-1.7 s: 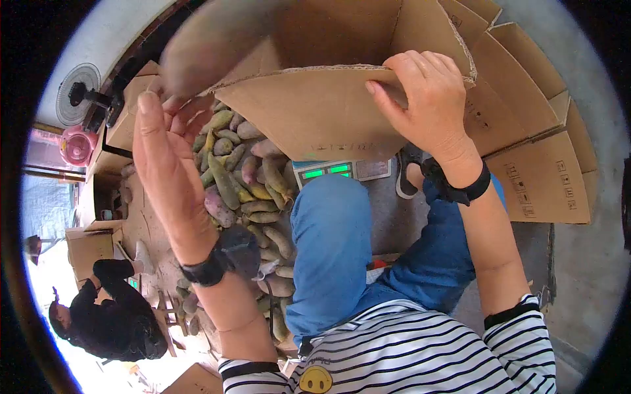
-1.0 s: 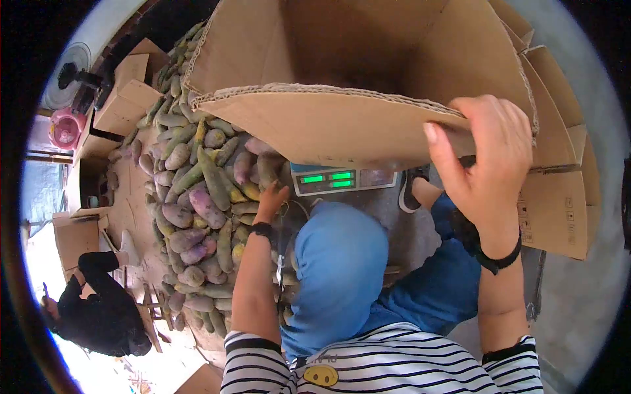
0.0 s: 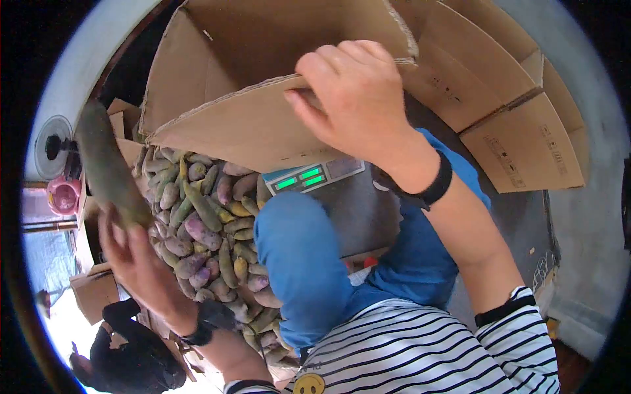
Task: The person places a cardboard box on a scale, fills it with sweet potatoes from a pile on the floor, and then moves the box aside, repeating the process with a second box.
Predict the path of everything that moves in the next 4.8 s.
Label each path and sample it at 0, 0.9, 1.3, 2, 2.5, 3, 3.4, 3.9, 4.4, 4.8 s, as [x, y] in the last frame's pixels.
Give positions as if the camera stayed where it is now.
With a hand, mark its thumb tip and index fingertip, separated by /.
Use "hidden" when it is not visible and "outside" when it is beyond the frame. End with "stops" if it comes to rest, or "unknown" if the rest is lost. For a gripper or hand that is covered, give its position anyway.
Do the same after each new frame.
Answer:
gray-green sweet potato with yellow tip: [264, 192] [264, 192] [264, 192] [264, 192] [264, 192] [264, 192] [265, 198] [195, 202] [258, 53] hidden
left hand: [129, 223]/[108, 204] [270, 238]/[251, 217] [275, 238]/[256, 218] [243, 199]/[244, 187] [263, 220]/[254, 218] [271, 203]/[258, 198] [272, 212]/[263, 216] [206, 235]/[199, 228] [165, 192]/[141, 187] [267, 294]/[258, 293]
right hand: [297, 94]/[313, 79] [332, 80]/[339, 59] [386, 72]/[398, 58] [349, 76]/[349, 57] [324, 79]/[314, 49] [338, 80]/[326, 47] [343, 81]/[330, 44] [341, 90]/[319, 54] [343, 88]/[321, 53] [332, 87]/[312, 56]

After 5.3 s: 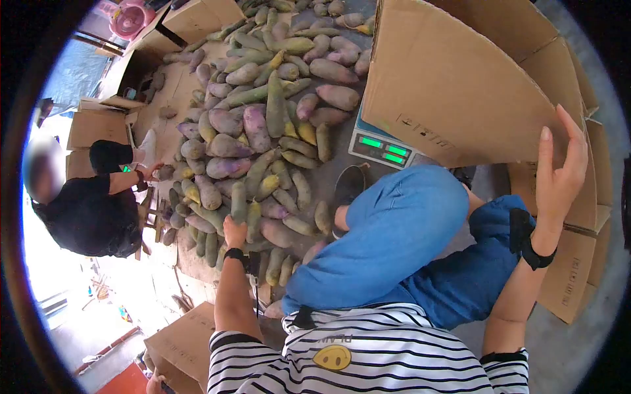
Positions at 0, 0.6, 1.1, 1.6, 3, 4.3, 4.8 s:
long gray-green sweet potato: [239, 202] [249, 199] [283, 120] [510, 57] hidden hidden hidden
left hand: [243, 223]/[228, 215] [258, 216]/[241, 213] [295, 143]/[276, 119] [498, 42]/outside [414, 209]/[424, 158] [350, 168]/[340, 146] [232, 145]/[208, 143]
right hand: [550, 128]/[559, 108] [549, 123]/[558, 105] [548, 131]/[563, 121] [548, 136]/[564, 124] [581, 156]/[594, 148] [559, 135]/[568, 115] [560, 135]/[566, 112]

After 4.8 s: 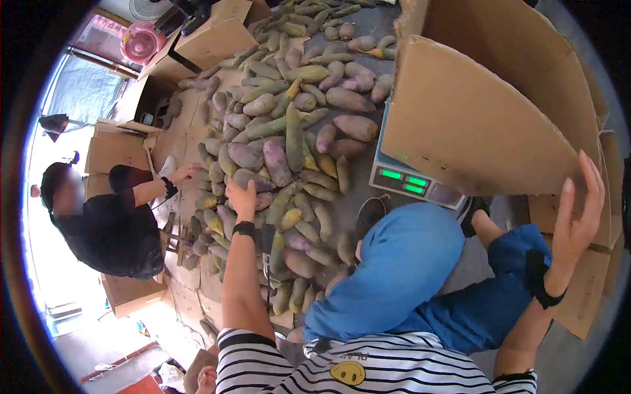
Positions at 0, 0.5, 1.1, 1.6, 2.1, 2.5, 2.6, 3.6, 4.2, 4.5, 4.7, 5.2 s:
plump gray-purple sweet potato: [252, 180] [252, 176] [330, 186] hidden hidden hidden hidden hidden hidden hidden hidden hidden
left hand: [253, 181]/[229, 178] [260, 176]/[235, 174] [301, 171]/[251, 138] [451, 225]/[440, 152] [402, 272]/[405, 216] [398, 266]/[395, 210] [399, 265]/[396, 209] [384, 266]/[379, 216] [378, 247]/[354, 184] [434, 50]/[382, 22] [431, 19]/[397, 23] [401, 17]/[391, 18]
right hand: [576, 180]/[584, 156] [577, 180]/[585, 156] [574, 180]/[585, 157] [573, 185]/[585, 164] [576, 205]/[586, 200] [558, 204]/[563, 204] [558, 205]/[562, 205] unknown

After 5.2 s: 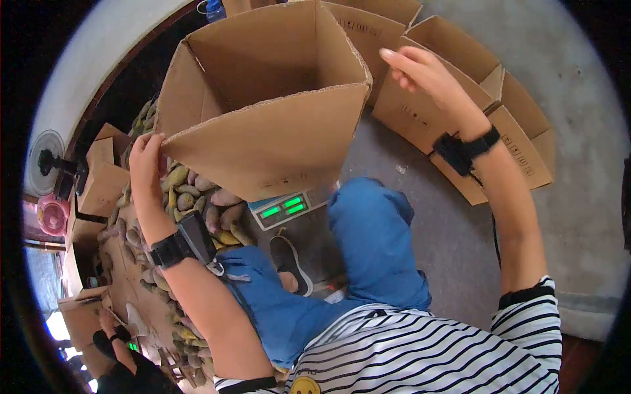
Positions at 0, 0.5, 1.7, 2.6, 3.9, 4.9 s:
open cardboard box: [264, 106] [270, 100] [534, 293] [499, 292] hidden hidden
open cardboard box with printed symbols: [508, 148] [508, 148] [508, 148] [492, 192] [257, 114] [275, 113]
green sweet potato with yellow end: hidden hidden hidden hidden [217, 360] [235, 324]
left hand: [158, 133]/[160, 133] [159, 127]/[160, 123] [473, 197]/[481, 169] [261, 256]/[239, 240] [294, 248]/[274, 234] [237, 313]/[229, 314]
right hand: [385, 54]/[396, 72] [345, 57]/[349, 53] [568, 270]/[568, 273] [512, 190]/[515, 191] [260, 125]/[271, 100] [263, 121]/[280, 101]

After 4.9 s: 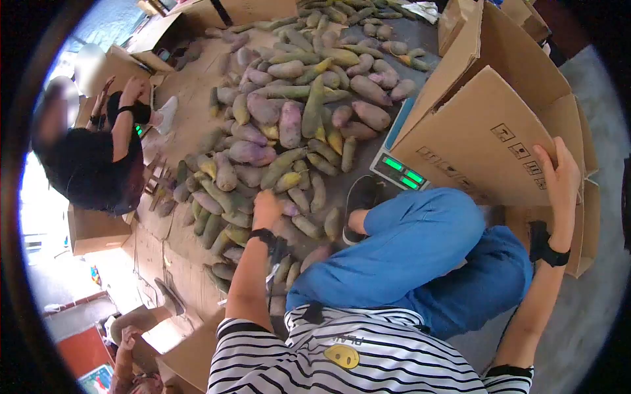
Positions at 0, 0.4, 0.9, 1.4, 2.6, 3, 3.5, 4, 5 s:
green sweet potato with yellow end: [267, 208] [269, 204] [300, 199] [520, 47] hidden hidden hidden hidden hidden
long dark green sweet potato: hidden hidden hidden hidden hidden hidden hidden [356, 241] [341, 195]
left hand: [283, 203]/[274, 196] [272, 212]/[259, 201] [309, 206]/[292, 190] [546, 88]/[538, 49] [539, 117]/[527, 108] [536, 115]/[526, 109] [538, 114]/[526, 109] [376, 178]/[374, 156] [336, 227]/[328, 211]
right hand: [540, 146]/[552, 149] [540, 147]/[550, 145] [540, 151]/[552, 148] [544, 165]/[557, 169] [545, 170]/[555, 176] [546, 170]/[556, 175] [544, 168]/[554, 171] [543, 165]/[554, 167] [544, 163]/[554, 162]

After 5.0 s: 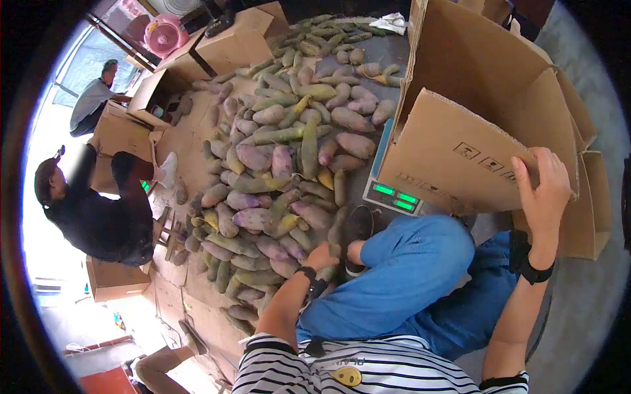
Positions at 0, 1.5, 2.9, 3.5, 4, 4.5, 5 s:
purple-brown sweet potato: [313, 215] [313, 215] [400, 56] hidden hidden hidden hidden
long dark green sweet potato: [337, 229] [343, 225] [343, 225] [343, 225] [339, 219] [335, 195] [522, 54]
left hand: [336, 261]/[327, 247] [323, 233]/[313, 227] [443, 79]/[409, 17] [327, 212]/[320, 204] [343, 235]/[327, 226] [330, 220]/[329, 218] [473, 95]/[458, 14]
right hand: [520, 158]/[532, 152] [516, 157]/[531, 151] [516, 159]/[531, 158] [514, 160]/[532, 158] [510, 154]/[529, 150] [512, 160]/[530, 160] [519, 165]/[536, 166]

